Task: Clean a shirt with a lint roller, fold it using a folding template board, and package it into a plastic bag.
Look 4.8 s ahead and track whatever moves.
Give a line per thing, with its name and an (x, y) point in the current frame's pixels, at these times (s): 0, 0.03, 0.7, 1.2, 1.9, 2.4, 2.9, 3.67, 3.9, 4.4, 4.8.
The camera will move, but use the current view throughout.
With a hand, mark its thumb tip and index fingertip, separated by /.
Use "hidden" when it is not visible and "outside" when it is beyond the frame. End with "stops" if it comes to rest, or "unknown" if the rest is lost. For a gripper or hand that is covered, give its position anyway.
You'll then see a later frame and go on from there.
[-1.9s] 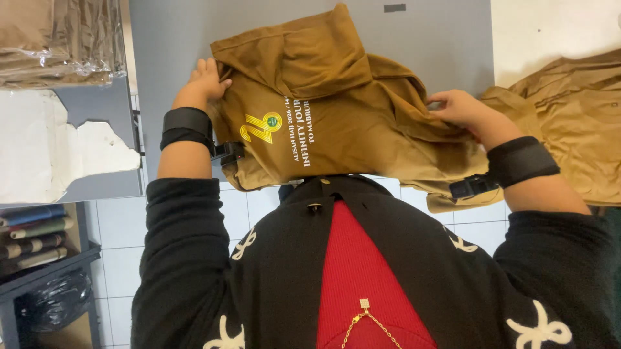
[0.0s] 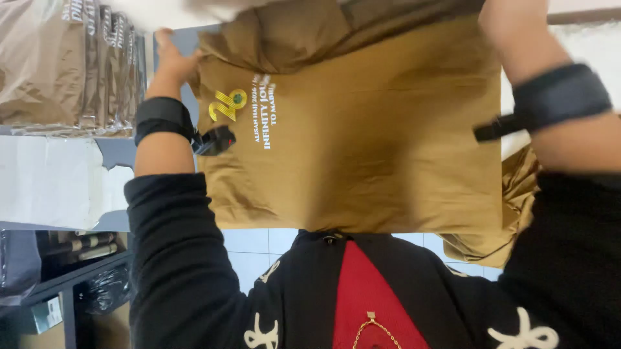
brown printed T-shirt: (349, 121) (348, 120) (316, 94) (359, 104) (355, 103) (351, 90) (352, 90) (344, 92) (340, 92) (333, 95) (332, 98)
lint roller with red handle: hidden hidden (502, 179) (405, 169) (389, 142) (426, 130) (412, 126) (384, 111) (407, 104) (367, 91) (288, 116)
left hand: (198, 57)/(175, 41) (205, 62)/(183, 42) (217, 69)/(212, 35) (259, 147)/(264, 113) (261, 169)/(258, 131) (260, 170)/(257, 128) (258, 171)/(252, 130) (255, 171)/(249, 127) stops
right hand: (489, 19)/(478, 7) (489, 19)/(478, 7) (447, 147)/(443, 126) (363, 201)/(362, 197) (387, 176)/(400, 163) (413, 160)/(423, 143) (410, 158)/(418, 144) (381, 147)/(390, 128) (395, 139)/(412, 120) (363, 128)/(373, 105) (309, 143)/(306, 123)

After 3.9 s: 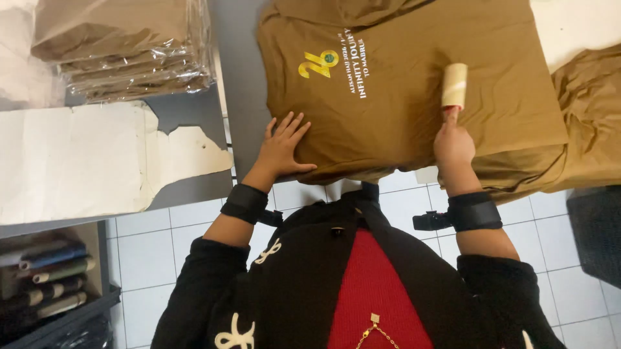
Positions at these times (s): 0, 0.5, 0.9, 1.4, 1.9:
lint roller with red handle: (453, 92) (417, 81) (339, 109) (510, 85) (613, 83)
right hand: (443, 126)/(459, 107) (412, 118)/(423, 94) (362, 135)/(359, 114) (491, 119)/(512, 95) (618, 101)/outside

